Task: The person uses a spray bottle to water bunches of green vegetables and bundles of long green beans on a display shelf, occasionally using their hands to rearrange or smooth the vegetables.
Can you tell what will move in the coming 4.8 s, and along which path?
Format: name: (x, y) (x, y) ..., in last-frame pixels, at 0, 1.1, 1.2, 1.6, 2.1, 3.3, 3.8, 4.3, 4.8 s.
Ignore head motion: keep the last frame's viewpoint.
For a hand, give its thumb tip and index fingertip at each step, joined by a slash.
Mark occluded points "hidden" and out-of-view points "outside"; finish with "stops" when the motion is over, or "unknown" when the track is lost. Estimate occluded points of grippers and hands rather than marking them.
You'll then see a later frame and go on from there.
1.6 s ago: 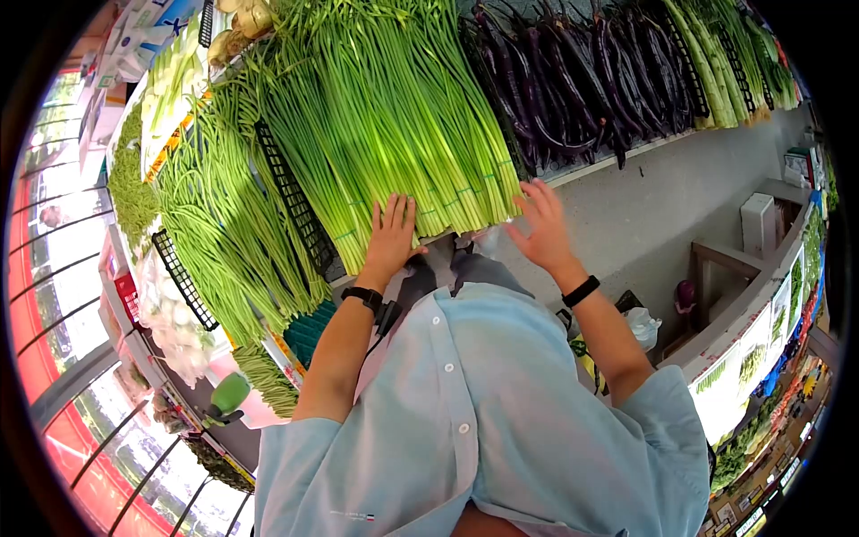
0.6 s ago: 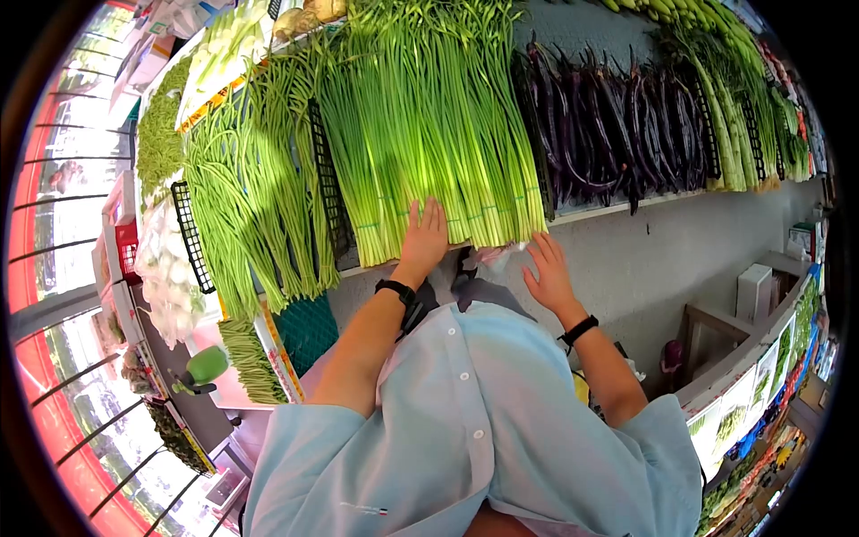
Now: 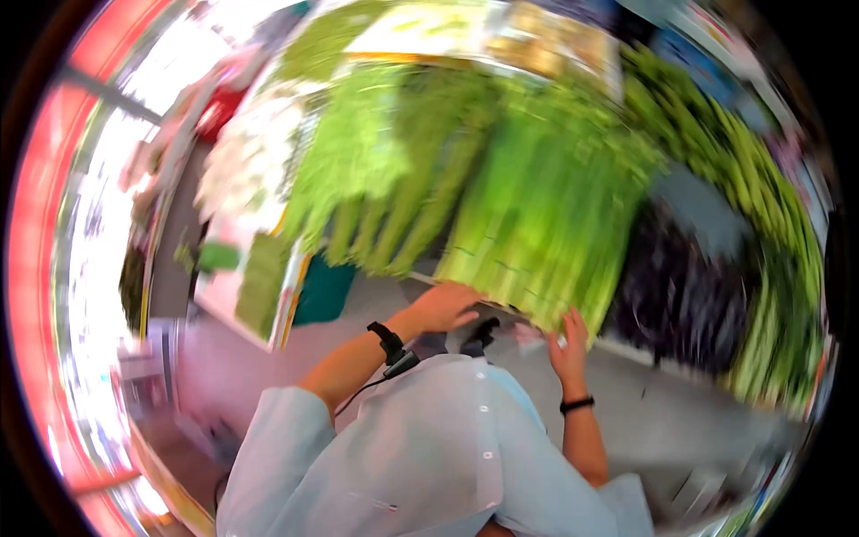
green spray bottle: (215, 256) (207, 253) (204, 252) (201, 231) (442, 333) (609, 233) (505, 196) (534, 204) (620, 257)
left hand: (472, 313)/(480, 293) (187, 260)/(201, 256) (182, 254)/(196, 252) (190, 244)/(194, 233) (306, 414)/(348, 406) (323, 396)/(323, 392) (313, 377)/(314, 372) (323, 380)/(324, 376) (320, 362)/(323, 357)
right hand: (556, 329)/(566, 313) (459, 391)/(463, 392) (460, 393)/(464, 394) (331, 323)/(336, 314) (442, 343)/(422, 334) (656, 180)/(644, 183) (546, 120)/(523, 146) (570, 142)/(552, 155) (691, 207)/(663, 218)

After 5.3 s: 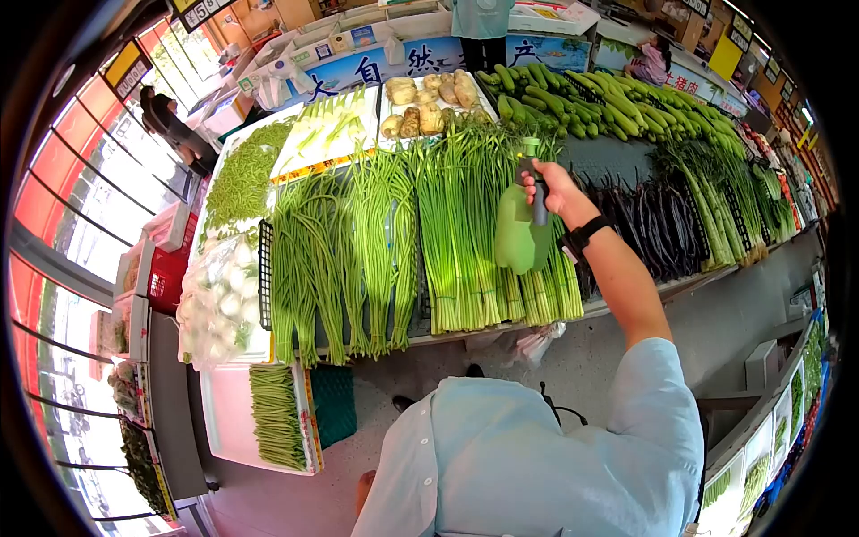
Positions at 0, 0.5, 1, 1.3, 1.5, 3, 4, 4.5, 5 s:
green spray bottle: (522, 219) (453, 223) (519, 224) (556, 224) (531, 243) (256, 303) (323, 290) (248, 366) (330, 396)
right hand: (540, 155)/(533, 167) (458, 158)/(455, 180) (537, 163)/(529, 177) (576, 164)/(563, 183) (564, 249)/(566, 252) (258, 261)/(256, 280) (331, 245)/(327, 254) (251, 337)/(250, 346) (347, 378)/(343, 378)

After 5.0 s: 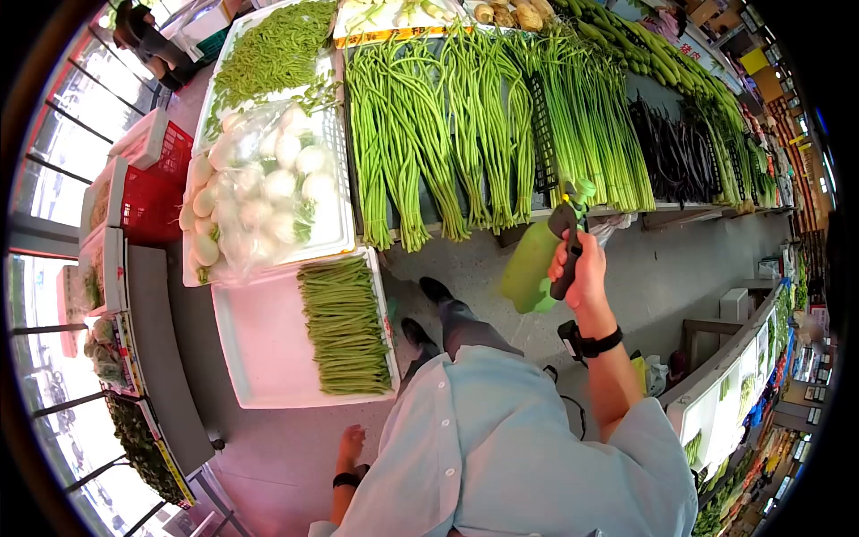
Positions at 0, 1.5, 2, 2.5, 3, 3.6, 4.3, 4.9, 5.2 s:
green spray bottle: (540, 258) (582, 314) (611, 287) (610, 255) (571, 264) (549, 314) (498, 436) (387, 518) (345, 494)
left hand: (362, 427)/(361, 423) (390, 282)/(378, 254) (433, 190)/(408, 164) (404, 219)/(374, 195) (386, 255)/(362, 234) (364, 388)/(337, 377) (341, 467)/(320, 457) (300, 508)/(297, 503) (296, 508)/(293, 503)
right hand: (579, 229)/(564, 232) (639, 306)/(613, 312) (647, 283)/(631, 291) (649, 245)/(634, 254) (624, 233)/(604, 249) (601, 293)/(578, 301) (531, 430)/(515, 430) (414, 519)/(402, 514) (359, 487)/(350, 485)

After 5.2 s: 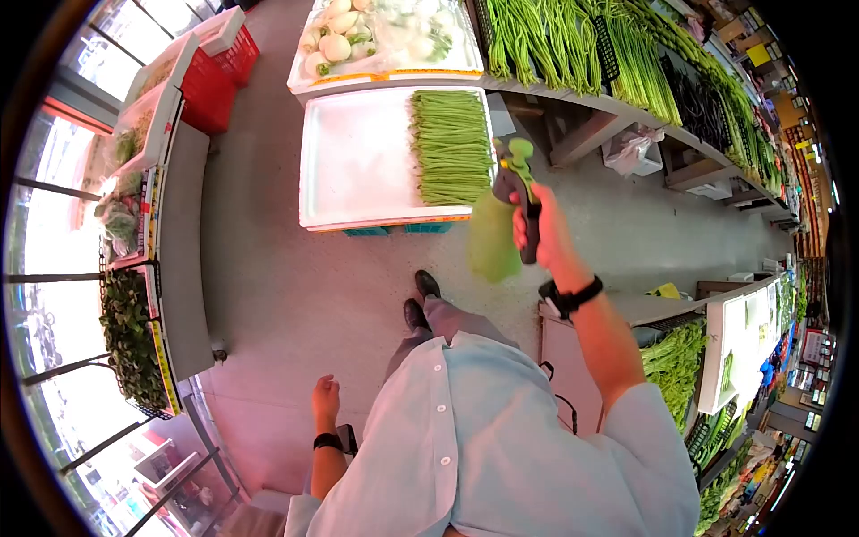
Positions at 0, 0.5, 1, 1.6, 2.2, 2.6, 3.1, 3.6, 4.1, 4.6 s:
green spray bottle: (499, 222) (482, 205) (507, 302) (527, 276) (544, 260) (530, 244) (521, 249) (525, 257) (525, 259) (521, 271)
left hand: (336, 380)/(332, 374) (339, 392)/(336, 388) (338, 369)/(336, 363) (400, 261)/(396, 234) (481, 159)/(470, 130) (481, 163)/(472, 136) (470, 115)/(461, 94) (471, 125)/(460, 104) (471, 131)/(461, 108) (468, 104)/(464, 89)
right hand: (535, 183)/(513, 198) (497, 151)/(487, 162) (517, 270)/(509, 284) (546, 286)/(534, 295) (576, 269)/(555, 277) (565, 253)/(541, 265) (563, 261)/(537, 269) (563, 272)/(536, 278) (563, 277)/(536, 282) (559, 291)/(532, 293)

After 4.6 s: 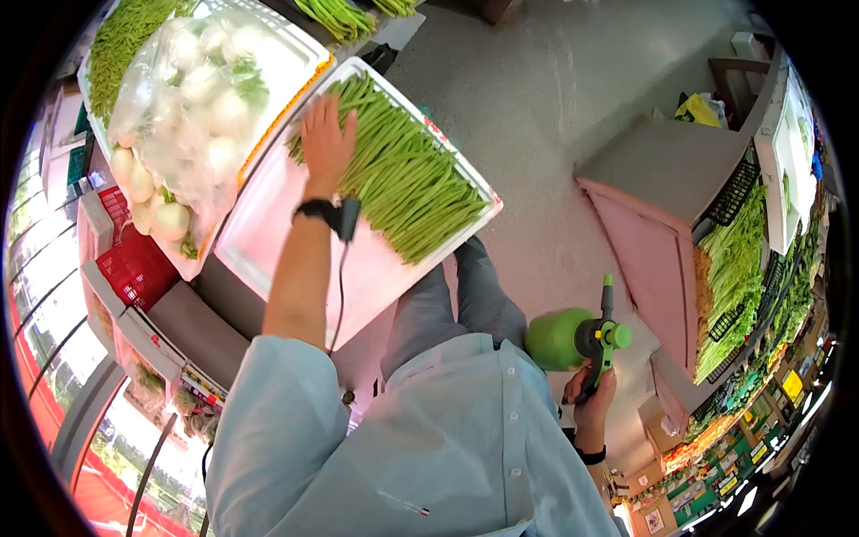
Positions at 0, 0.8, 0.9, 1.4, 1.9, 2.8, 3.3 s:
green spray bottle: (568, 338) (577, 333) (578, 331) (589, 326) (600, 319) (582, 330) (571, 337)
left hand: (356, 114)/(332, 92) (390, 134)/(344, 117) (430, 168)/(389, 138) (456, 203)/(424, 167) unknown
right hand: (614, 365)/(586, 360) (621, 355)/(595, 352) (622, 352)/(596, 349) (631, 347)/(606, 346) (641, 336)/(617, 337) unknown

